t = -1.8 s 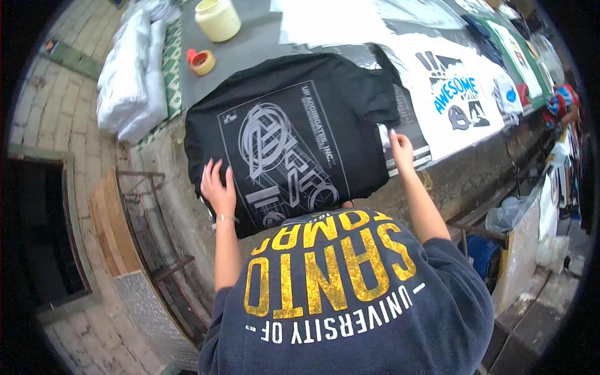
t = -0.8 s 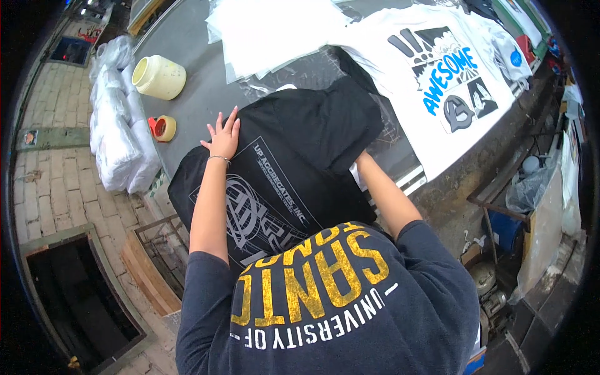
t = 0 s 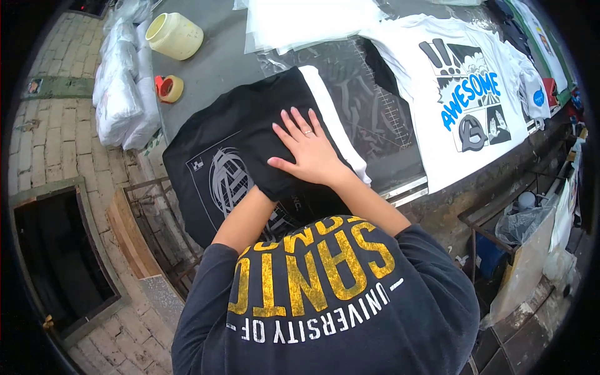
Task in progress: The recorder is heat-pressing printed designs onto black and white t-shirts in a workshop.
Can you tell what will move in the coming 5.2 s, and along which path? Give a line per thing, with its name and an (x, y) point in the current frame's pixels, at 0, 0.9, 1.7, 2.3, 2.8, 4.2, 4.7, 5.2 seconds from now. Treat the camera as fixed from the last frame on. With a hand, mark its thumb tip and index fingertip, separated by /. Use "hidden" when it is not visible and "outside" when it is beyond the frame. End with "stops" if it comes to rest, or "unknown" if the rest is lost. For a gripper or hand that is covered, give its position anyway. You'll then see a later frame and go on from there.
stack of black t-shirts with grey print: (255, 159) (256, 173) (275, 156) (229, 181) (244, 172) (276, 176) (272, 236) (221, 171)
left hand: (294, 138)/(299, 107) (277, 156)/(250, 146) (214, 208)/(208, 200) (177, 193)/(177, 174) (191, 175)/(180, 161) (260, 265)/(258, 257) (231, 308)/(217, 297) (136, 192)/(143, 184)
right hand: (278, 157)/(280, 121) (262, 144)/(257, 121) (265, 137)/(262, 115) (189, 182)/(179, 166) (218, 184)/(208, 168) (355, 238)/(360, 226) (385, 273)/(396, 252) (342, 83)/(332, 84)

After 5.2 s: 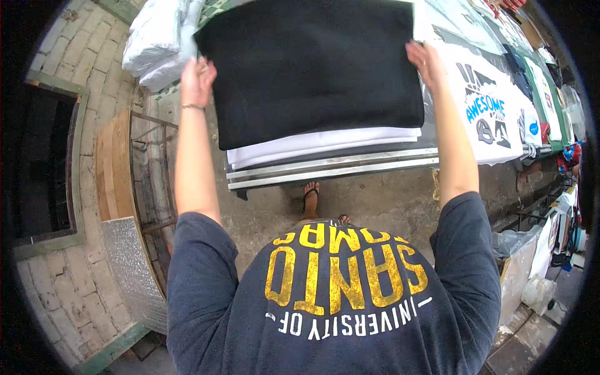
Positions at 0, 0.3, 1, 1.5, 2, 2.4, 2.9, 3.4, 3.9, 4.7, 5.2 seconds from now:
stack of black t-shirts with grey print: (314, 70) (321, 84) (322, 94) (312, 89) (328, 81) stops
white AWESOME t-shirt: (484, 108) (484, 108) (484, 108) (484, 108) (484, 108) (484, 108) (485, 113) (471, 107) (488, 118) (514, 118) (523, 164)
left hand: (198, 63)/(205, 63) (232, 113)/(230, 126) (227, 103)/(230, 124) (226, 55)/(227, 63) (250, 68)/(240, 56) (283, 86)/(279, 77) (442, 139)/(441, 137) (443, 97)/(432, 93) (495, 92)/(484, 97) (531, 118)/(526, 127) (536, 150)/(532, 165)
right hand: (425, 47)/(415, 49) (414, 96)/(419, 107) (412, 91)/(415, 109) (401, 49)/(407, 56) (380, 55)/(389, 46) (451, 139)/(453, 140) (451, 152)/(453, 152) (467, 168)/(466, 168) (498, 177)/(495, 178) (555, 207)/(577, 205) (557, 190)/(575, 181)

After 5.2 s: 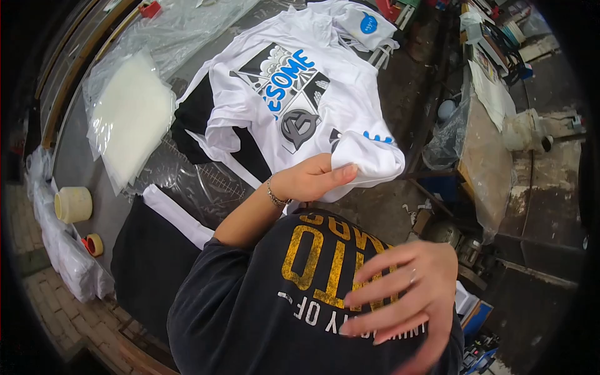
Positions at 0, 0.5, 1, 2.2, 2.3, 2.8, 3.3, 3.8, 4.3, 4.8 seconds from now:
white AWESOME t-shirt: (361, 159) (392, 119) outside (351, 15) stops
bunch of white AWESOME t-shirts: (286, 86) (286, 86) (286, 86) (281, 97) (282, 98) (285, 100) (286, 98) (283, 94) (283, 94) (308, 113)
left hand: (350, 167)/(368, 175) (314, 117)/(321, 114) (250, 124)/(254, 129) (208, 121)/(179, 126) (191, 134)/(168, 147) (187, 142)/(173, 155) (193, 126)/(203, 124) (189, 115)/(199, 106) (262, 124)/(260, 120) (233, 121)/(217, 109)
right hand: (382, 328)/(401, 364) (429, 117)/(425, 109) outside (289, 159)/(286, 151) (294, 174)/(288, 161) (301, 191)/(287, 171) (298, 192)/(286, 178) (298, 191)/(287, 177) (309, 140)/(294, 138) unknown

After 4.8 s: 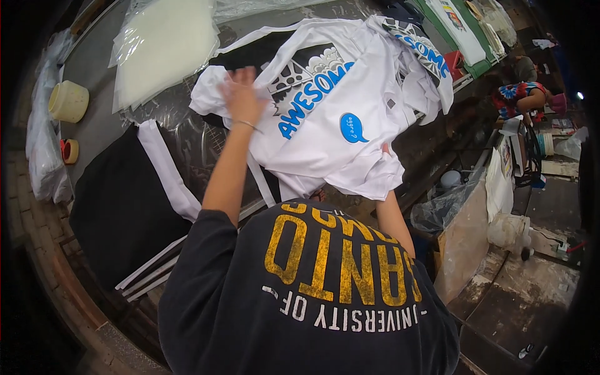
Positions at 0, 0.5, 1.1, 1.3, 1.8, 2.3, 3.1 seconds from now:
bunch of white AWESOME t-shirts: (337, 127) (355, 127) (369, 132) (379, 134) (360, 115) (358, 116) (343, 110)
left hand: (265, 97)/(256, 78) (325, 122)/(326, 115) (248, 107)/(237, 110) (257, 94)/(253, 99) (277, 79)/(276, 76) (299, 83)/(300, 82) (213, 79)/(200, 78)

